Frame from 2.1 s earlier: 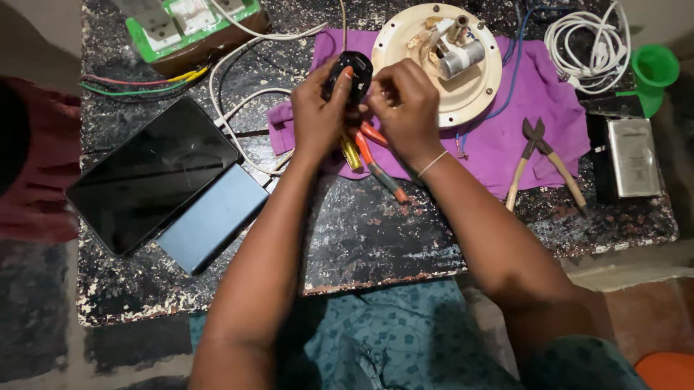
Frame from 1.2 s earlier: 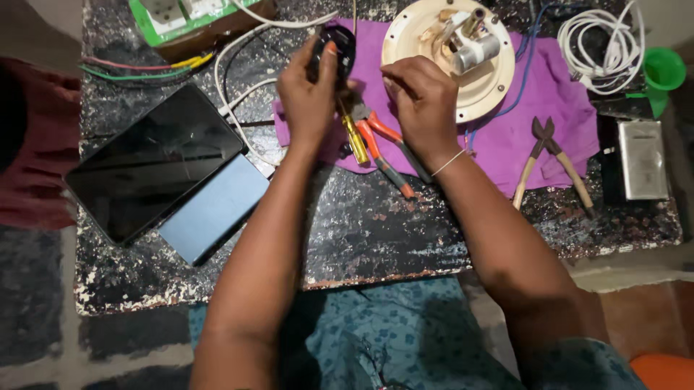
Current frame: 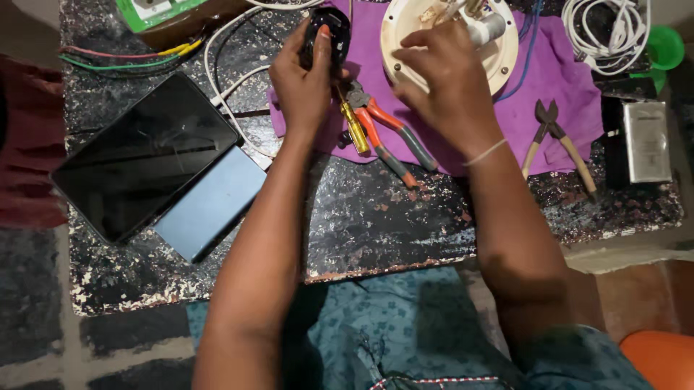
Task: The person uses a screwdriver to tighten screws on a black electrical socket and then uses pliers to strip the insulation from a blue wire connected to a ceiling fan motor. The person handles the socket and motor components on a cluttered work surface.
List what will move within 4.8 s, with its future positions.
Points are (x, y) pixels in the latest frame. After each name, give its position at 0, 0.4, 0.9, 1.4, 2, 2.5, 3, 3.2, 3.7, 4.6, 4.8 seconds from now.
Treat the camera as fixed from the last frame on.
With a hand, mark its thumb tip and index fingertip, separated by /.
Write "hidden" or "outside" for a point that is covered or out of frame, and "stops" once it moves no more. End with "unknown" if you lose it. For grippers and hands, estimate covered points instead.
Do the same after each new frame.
black round plastic socket: (327, 36) (327, 39) (332, 43) (351, 52) (362, 65) (359, 59) (367, 62) (364, 62) (368, 63) (362, 57) (364, 57)
cream ceiling fan motor: (450, 41) (458, 28) (456, 29) (461, 23) stops
left hand: (326, 31)/(319, 14) (327, 36)/(318, 18) (329, 41)/(321, 26) (354, 48)/(345, 30) (346, 47)/(355, 32) (341, 44)/(352, 32) (355, 53)/(363, 33) (353, 51)/(360, 31) (356, 54)/(364, 34) (345, 47)/(353, 33) (347, 48)/(355, 33)
right hand: (398, 89)/(399, 57) (418, 77)/(409, 58) (390, 86)/(394, 87) (371, 75)/(372, 65) (372, 80)/(373, 70) (371, 77)/(374, 65) (378, 72)/(382, 65) (387, 72)/(381, 53) (379, 77)/(384, 73) (381, 73)/(377, 60) (380, 74)/(377, 65)

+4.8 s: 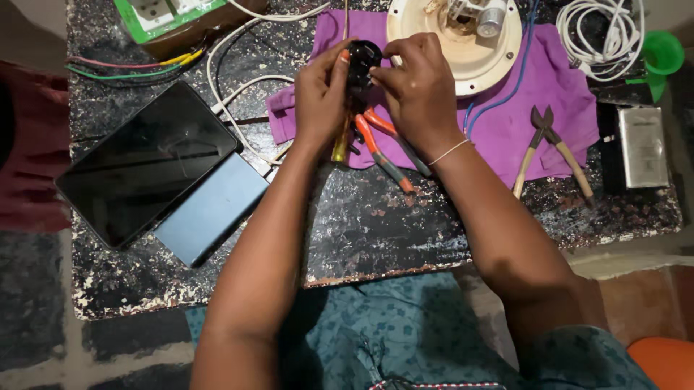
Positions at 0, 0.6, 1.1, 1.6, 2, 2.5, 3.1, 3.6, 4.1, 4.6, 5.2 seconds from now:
black round plastic socket: (362, 65) (357, 60) (369, 65) (359, 58) (358, 58) (357, 66) (357, 64) (355, 67) (351, 72) (355, 85) (359, 90)
left hand: (346, 56)/(354, 41) (338, 52)/(345, 31) (352, 59)/(360, 33) (365, 71)/(367, 52) (366, 71)/(366, 57) (362, 73)/(361, 62) (365, 71)/(353, 53) (361, 70)/(352, 60) (334, 51)/(334, 48) (352, 61)/(353, 61) (359, 77)/(364, 73)
right hand: (378, 81)/(375, 72) (386, 71)/(382, 50) (384, 65)/(382, 41) (387, 62)/(381, 39) (378, 82)/(377, 42) (368, 95)/(368, 45) (372, 95)/(367, 44) (368, 97)/(364, 45) (357, 104)/(357, 61) (368, 79)/(362, 56) (376, 76)/(374, 68)

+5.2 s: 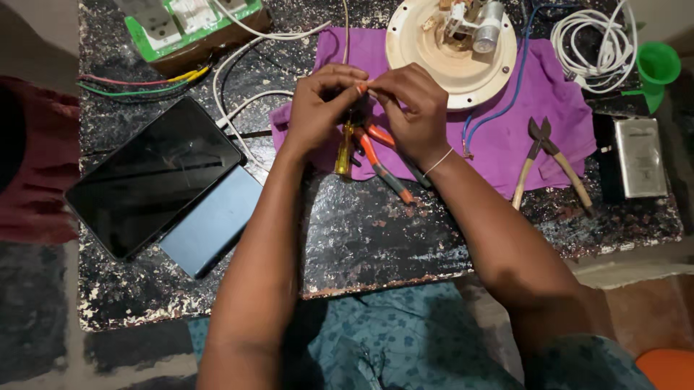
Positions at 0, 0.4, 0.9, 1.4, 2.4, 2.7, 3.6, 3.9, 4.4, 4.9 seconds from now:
black round plastic socket: (359, 105) (352, 101) (349, 100) (345, 93) (363, 93) (365, 93) (361, 86) stops
left hand: (359, 92)/(364, 89) (375, 120)/(348, 76) (367, 121)/(349, 61) (365, 113)/(353, 65) (376, 115)/(373, 63) (375, 116)/(375, 64) (377, 110)/(370, 54) stops
right hand: (376, 92)/(373, 84) (376, 92)/(380, 86) (375, 93)/(373, 87) (372, 97)/(372, 91) (369, 104)/(369, 94) (371, 105)/(373, 95) (383, 107)/(370, 98) (377, 107)/(371, 93) stops

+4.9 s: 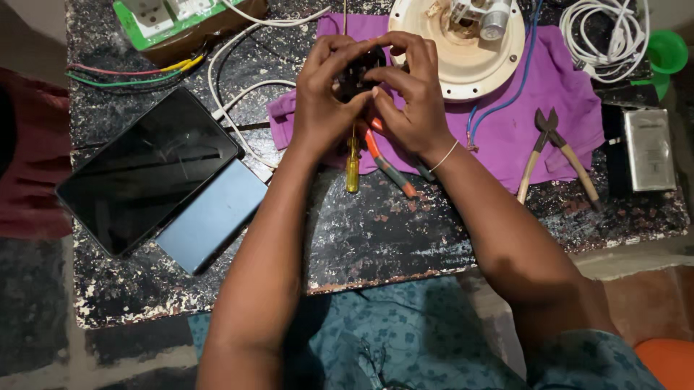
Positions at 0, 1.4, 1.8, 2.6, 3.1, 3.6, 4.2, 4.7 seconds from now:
black round plastic socket: (360, 71) (366, 79) (364, 73) (368, 75) (368, 78) (366, 75) (321, 47) (327, 51)
left hand: (375, 95)/(370, 43) (368, 97)/(383, 51) (374, 94)/(376, 44) (366, 97)/(384, 52) (367, 95)/(382, 52) (373, 96)/(379, 49) (341, 68)/(323, 16) (345, 73)/(326, 22)
right hand: (375, 93)/(370, 78) (377, 95)/(374, 84) (377, 91)/(373, 77) (376, 93)/(375, 84) (376, 95)/(377, 85) (389, 88)/(379, 80) (387, 104)/(391, 99) (392, 107)/(394, 105)

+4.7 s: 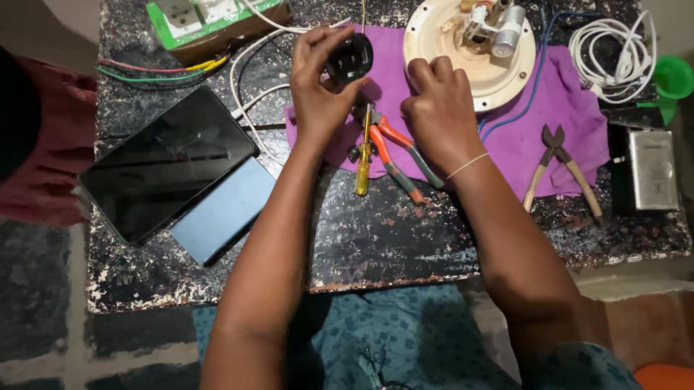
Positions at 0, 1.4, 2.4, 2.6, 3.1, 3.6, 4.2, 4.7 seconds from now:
black round plastic socket: (349, 58) (365, 67) (385, 80) (382, 77) (385, 77) (384, 77) (335, 38) (327, 47)
yellow-handled screwdriver: (365, 155) (365, 155) (365, 155) (365, 155) (365, 155) (365, 155) (365, 155) (379, 166)
left hand: (364, 79)/(350, 31) (379, 89)/(370, 39) (385, 99)/(395, 55) (392, 99)/(388, 47) (392, 100)/(389, 49) (388, 100)/(387, 48) (321, 44)/(324, 33) (299, 41)/(322, 48)
right hand: (407, 114)/(409, 113) (414, 93)/(416, 91) (385, 100)/(391, 90) (402, 88)/(397, 76) (403, 98)/(394, 89) (408, 104)/(391, 91) (410, 91)/(403, 85) (389, 148)/(371, 145)

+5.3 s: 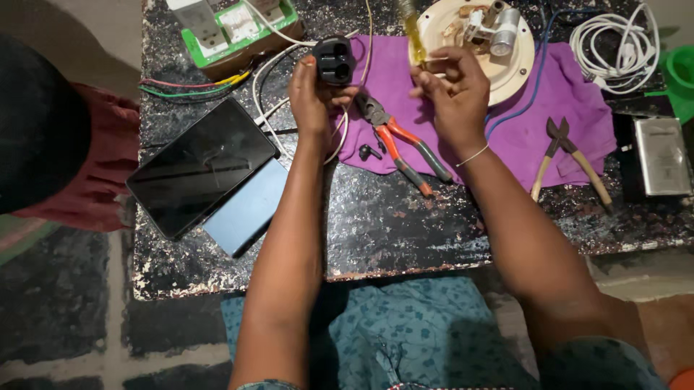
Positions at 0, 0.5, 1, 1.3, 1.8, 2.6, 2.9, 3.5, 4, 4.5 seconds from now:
black round plastic socket: (333, 62) (325, 60) (322, 62) (322, 71) (351, 77) (391, 90) (382, 92) (326, 77) (330, 85) (349, 92)
yellow-handled screwdriver: (416, 41) (396, 94) (370, 99) stops
small black earbud-shaped piece: (368, 152) (368, 152) (365, 153) (363, 154) (383, 107) (389, 95) hidden hidden hidden hidden
small black earbud-shaped piece: (382, 146) (382, 146) (382, 146) (382, 146) (382, 146) hidden hidden hidden (376, 154) (372, 120)
left hand: (307, 60)/(321, 57) (301, 72)/(310, 42) (293, 61)/(325, 50) (288, 64)/(328, 47) (326, 76)/(342, 46) (384, 111)/(383, 85) (375, 82)/(370, 63) (304, 66)/(312, 49) (305, 70)/(319, 53) (329, 71)/(338, 55)
right hand: (426, 76)/(430, 63) (409, 103)/(410, 97) (359, 160)/(362, 140) (363, 167)/(361, 148) (386, 113)/(382, 98) (392, 101)/(398, 93) (401, 102)/(399, 92) (380, 159)/(369, 141) (372, 158)/(372, 148) (376, 116)/(377, 119)

